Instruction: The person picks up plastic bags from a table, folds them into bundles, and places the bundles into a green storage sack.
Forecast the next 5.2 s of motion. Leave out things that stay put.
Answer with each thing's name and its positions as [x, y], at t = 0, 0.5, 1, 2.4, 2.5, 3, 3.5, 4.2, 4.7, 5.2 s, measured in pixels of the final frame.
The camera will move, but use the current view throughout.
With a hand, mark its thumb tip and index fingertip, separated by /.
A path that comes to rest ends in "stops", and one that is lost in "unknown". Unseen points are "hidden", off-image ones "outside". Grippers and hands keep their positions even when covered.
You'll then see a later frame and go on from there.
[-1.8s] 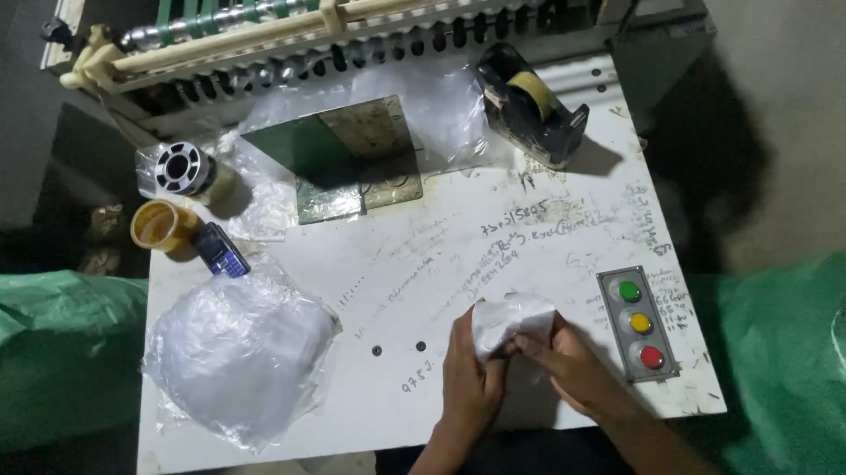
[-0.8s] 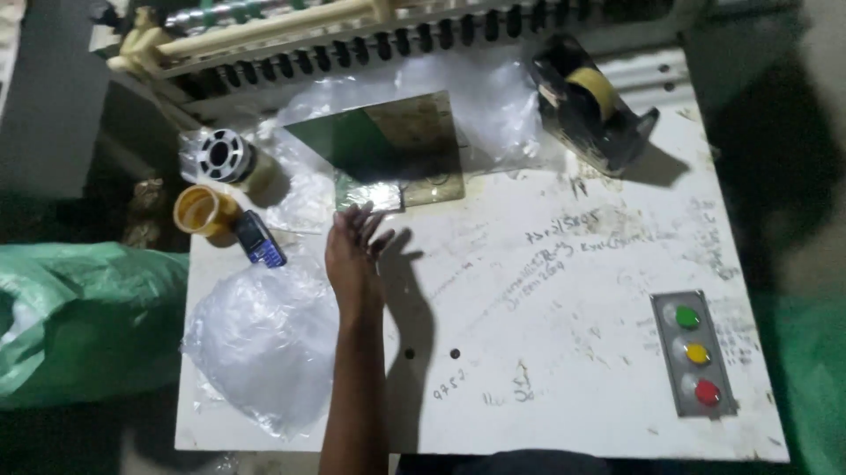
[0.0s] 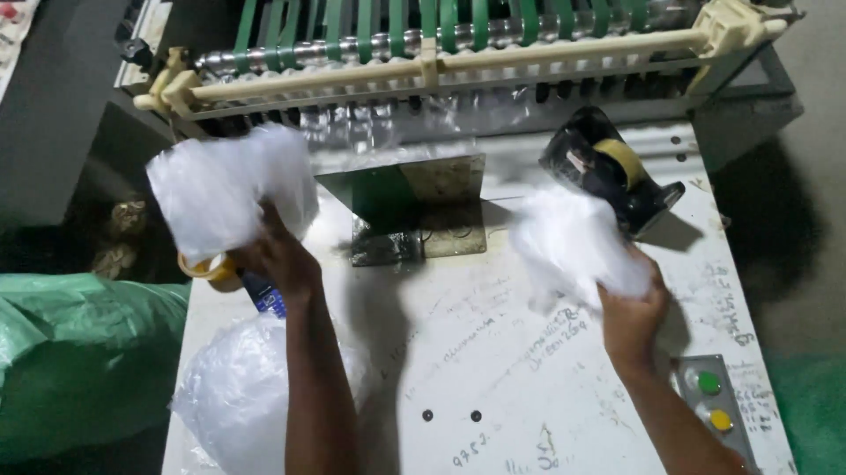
stack of clear plastic bags: [575, 244] [675, 347] outside [605, 436] [602, 441] [594, 440] [575, 450] [504, 474] [546, 457] [633, 415]
stack of clear plastic bags: [231, 189] [491, 369] [466, 362] stops
single clear plastic bag: hidden hidden hidden hidden hidden [336, 454] outside [502, 470] [557, 458] [647, 415]
left hand: [286, 203]/[265, 213] [484, 362]/[436, 320] outside [325, 442]/[320, 447] [305, 444]/[313, 447] [313, 459]/[326, 448] [349, 474]/outside [485, 452]/[491, 460] [529, 441]/[521, 432] [665, 453]/[650, 425]
right hand: [595, 277]/[650, 267] [673, 372]/[714, 342] outside/[595, 441] [600, 442]/[589, 400] [595, 447]/[587, 403] [581, 453]/[588, 414] [569, 474]/[576, 439] outside/[500, 463] outside/[555, 435] [689, 438]/[669, 417]

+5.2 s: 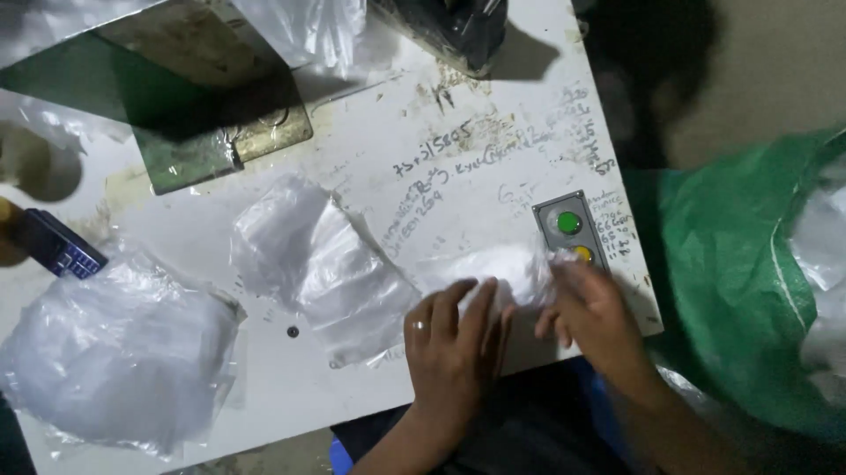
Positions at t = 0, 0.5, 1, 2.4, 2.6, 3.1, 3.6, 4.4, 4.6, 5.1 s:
stack of clear plastic bags: [492, 277] [494, 248] [499, 315] [495, 342] [451, 287] [440, 258] [441, 256] [456, 221] stops
stack of clear plastic bags: [321, 270] [321, 270] [321, 270] [321, 270] [321, 270] [321, 270] [321, 270] [321, 270] [323, 273] [438, 383]
single clear plastic bag: [502, 274] [491, 246] hidden hidden hidden hidden hidden hidden hidden hidden
left hand: [511, 310]/[492, 287] [481, 282]/[475, 255] [474, 300]/[476, 290] [474, 320]/[467, 316] [437, 310]/[421, 315] [439, 298]/[434, 303] [470, 281]/[466, 288] [263, 321]/[241, 314] [300, 269]/[276, 285] [403, 430]/[412, 439]
right hand: [548, 284]/[536, 267] [501, 274]/[508, 252] [507, 337]/[511, 270] [502, 309]/[506, 293] [513, 115]/[528, 95] [518, 28]/[536, 59] [493, 262]/[501, 288] [416, 294]/[419, 244] [364, 314]/[361, 257] [472, 377]/[462, 350]

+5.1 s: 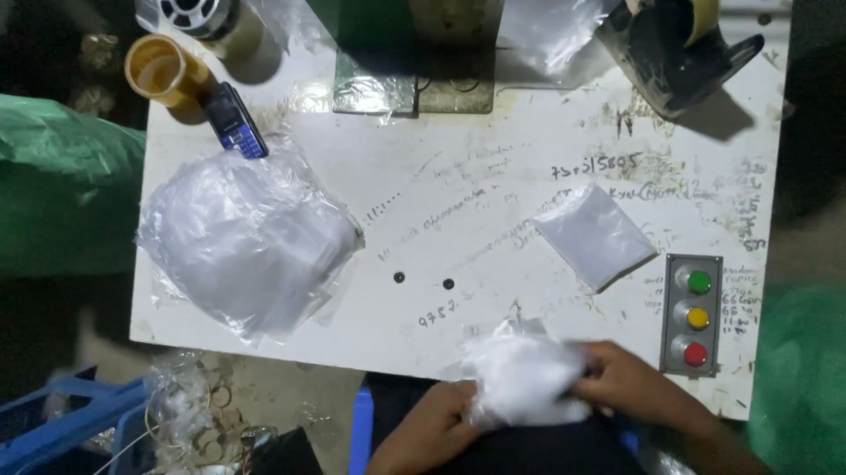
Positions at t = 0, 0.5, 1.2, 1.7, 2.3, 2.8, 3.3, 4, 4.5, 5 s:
stack of clear plastic bags: [522, 376] [542, 322] [539, 340] [545, 332] [480, 341] [454, 308] [470, 306] [496, 271] [505, 335] [493, 337]
single clear plastic bag: hidden hidden hidden [283, 295] [447, 303] [450, 305] [472, 306] [496, 271] hidden hidden
left hand: [495, 402]/[496, 414] [495, 344]/[479, 330] [247, 273]/[255, 276] [259, 285]/[263, 279] [453, 308]/[444, 319] [486, 304]/[479, 322] [541, 336]/[535, 337] [498, 297]/[488, 272] [495, 314]/[487, 302] [474, 309]/[472, 302]
right hand: [557, 384]/[547, 356] [526, 345]/[526, 322] [517, 336]/[521, 317] [526, 333]/[533, 310] [490, 350]/[493, 326] [501, 353]/[484, 324] [518, 363]/[508, 312] [512, 293]/[516, 280] [510, 340]/[516, 275] [502, 341]/[506, 288]

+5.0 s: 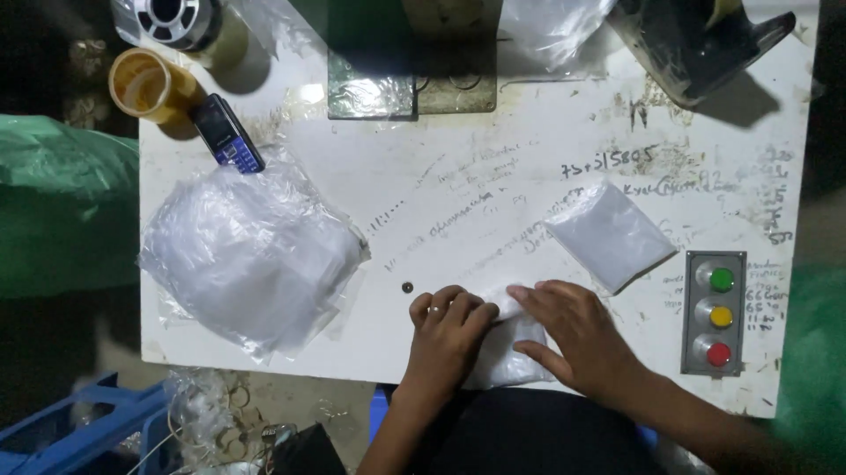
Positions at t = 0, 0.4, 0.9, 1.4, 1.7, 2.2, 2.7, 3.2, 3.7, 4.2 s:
stack of clear plastic bags: [611, 235] [611, 235] [611, 235] [611, 235] [611, 235] [611, 235] [611, 235] [611, 235] [758, 223] hidden
stack of clear plastic bags: [509, 343] [508, 347] [503, 350] [482, 317] [492, 312] [549, 350] [527, 326] [579, 273] [742, 240] hidden
left hand: [487, 317]/[485, 309] [485, 319]/[483, 308] [485, 340]/[477, 344] [503, 349]/[496, 352] [516, 344]/[513, 348] [520, 343]/[511, 345] [506, 334]/[486, 299] [500, 329]/[492, 304] [488, 315]/[486, 302] [520, 310]/[516, 296]
right hand: [519, 347]/[519, 294] [516, 324]/[514, 311] [565, 270]/[566, 252] [785, 17]/[796, 50] [731, 131]/[730, 157] [539, 330]/[544, 309] [535, 350]/[538, 332] [605, 290]/[605, 262] [752, 247]/[803, 228] [831, 359]/outside

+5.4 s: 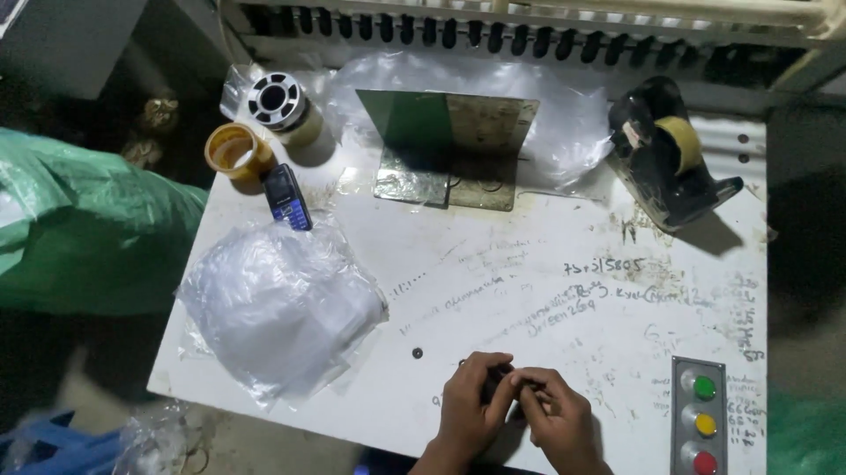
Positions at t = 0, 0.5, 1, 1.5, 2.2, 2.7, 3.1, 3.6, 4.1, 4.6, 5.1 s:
stack of clear plastic bags: [568, 129] [568, 129] [568, 129] [568, 129] [569, 114] [636, 275] [677, 355] outside [535, 436] [524, 435] [555, 424]
stack of clear plastic bags: [377, 79] [377, 79] [377, 79] [377, 79] [391, 64] [392, 169] [485, 325] [481, 314] stops
left hand: [513, 375]/[507, 358] [514, 375]/[510, 362] [511, 376]/[510, 363] [480, 332]/[492, 328] [378, 63]/[367, 98] [400, 211]/[362, 184] [468, 300]/[432, 261] outside [537, 461]/[522, 443] [501, 451]/[490, 415] [298, 355]/[285, 359]
right hand: [523, 386]/[515, 379] [522, 387]/[513, 378] [518, 387]/[510, 379] [531, 370]/[522, 363] [575, 112]/[576, 114] [648, 338]/[654, 304] [680, 376]/[706, 351] [590, 465]/[584, 425] [553, 461]/[559, 430] [532, 452]/[542, 415] [548, 422]/[551, 392]

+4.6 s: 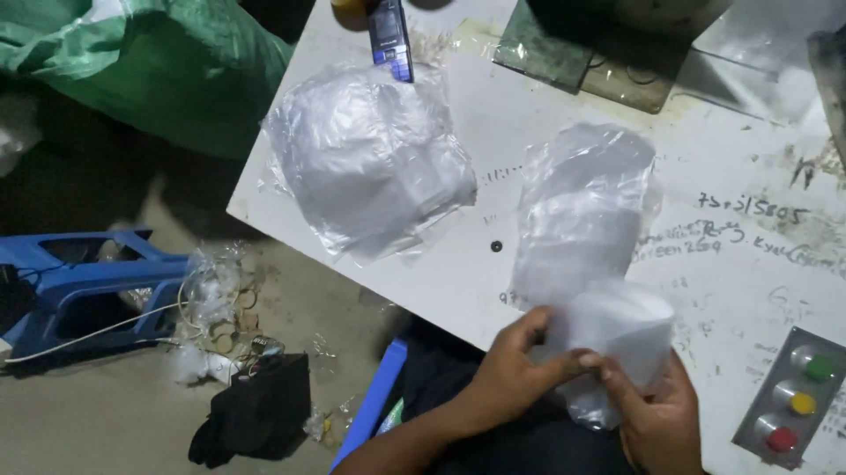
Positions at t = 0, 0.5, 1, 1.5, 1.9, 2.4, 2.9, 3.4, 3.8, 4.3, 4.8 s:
stack of clear plastic bags: [611, 343] [646, 343] [657, 345] [642, 349] [608, 333] [625, 357] [700, 337] [726, 325] [704, 352] [668, 356] [661, 362]
single clear plastic bag: hidden hidden [406, 217] [443, 240] [547, 308] [612, 351] [678, 336] [703, 323] [681, 352] [649, 360] [643, 370]
left hand: [585, 348]/[573, 315] [384, 200]/[370, 200] [411, 209]/[390, 198] [428, 224]/[418, 235] [531, 266]/[546, 285] [624, 318]/[615, 312] [736, 392]/[729, 376] [682, 356]/[711, 325] [685, 332]/[688, 333] [640, 323]/[658, 320] [638, 326]/[641, 323]
right hand: [601, 364]/[619, 335] [634, 341]/[641, 316] [649, 338]/[655, 319] [619, 351]/[643, 324] [595, 344]/[610, 332] [600, 339]/[625, 297] [708, 378]/[683, 351] [699, 358]/[714, 338] [648, 396]/[689, 361] [637, 393]/[657, 358] [659, 360]/[663, 339]

